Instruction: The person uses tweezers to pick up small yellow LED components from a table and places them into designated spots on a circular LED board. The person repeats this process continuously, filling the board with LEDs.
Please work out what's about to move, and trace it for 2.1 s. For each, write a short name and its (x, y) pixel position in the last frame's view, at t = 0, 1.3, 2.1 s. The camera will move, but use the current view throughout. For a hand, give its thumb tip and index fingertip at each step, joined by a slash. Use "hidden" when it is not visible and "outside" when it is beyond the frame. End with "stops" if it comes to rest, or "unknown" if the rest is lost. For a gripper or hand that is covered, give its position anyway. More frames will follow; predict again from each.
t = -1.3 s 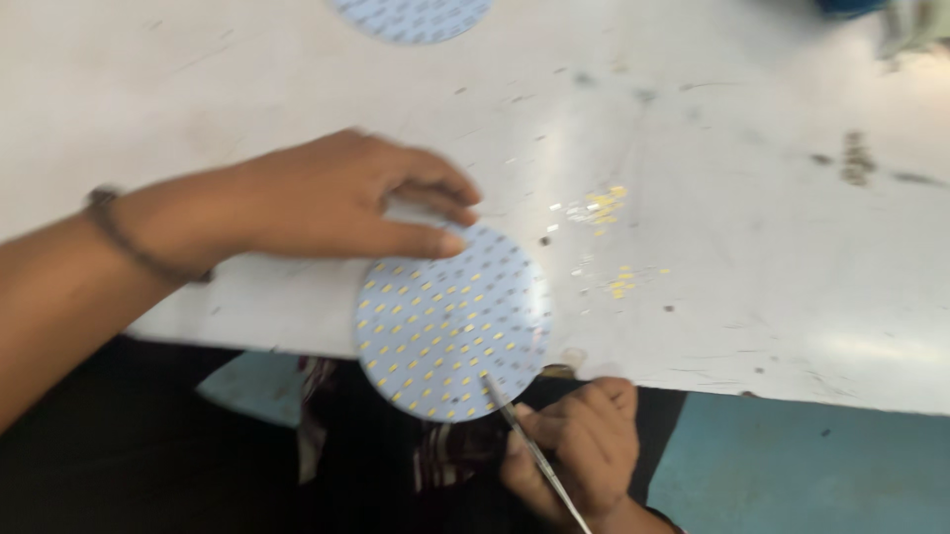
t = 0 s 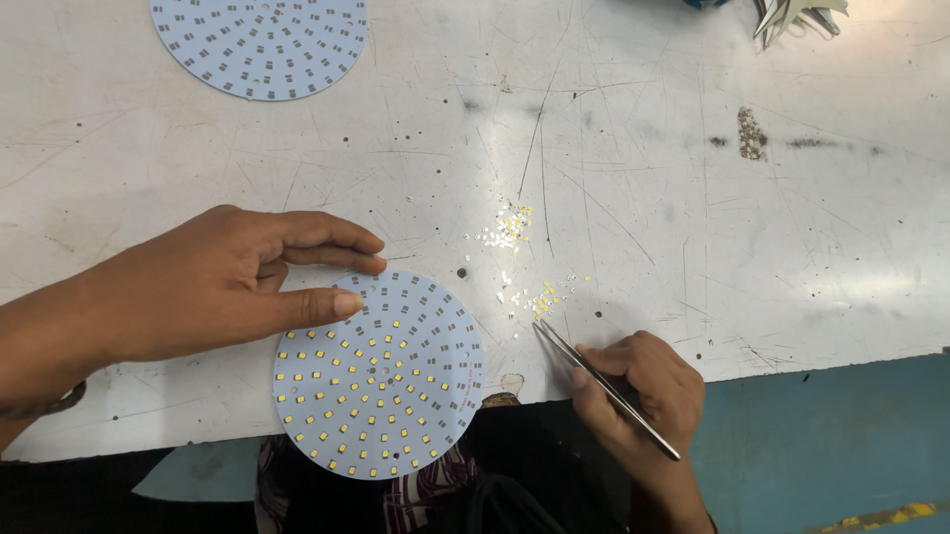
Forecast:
metal tweezers: (609, 390) (660, 361) (660, 358)
right hand: (577, 363)/(595, 360) (635, 329)/(646, 331) (630, 333)/(645, 329)

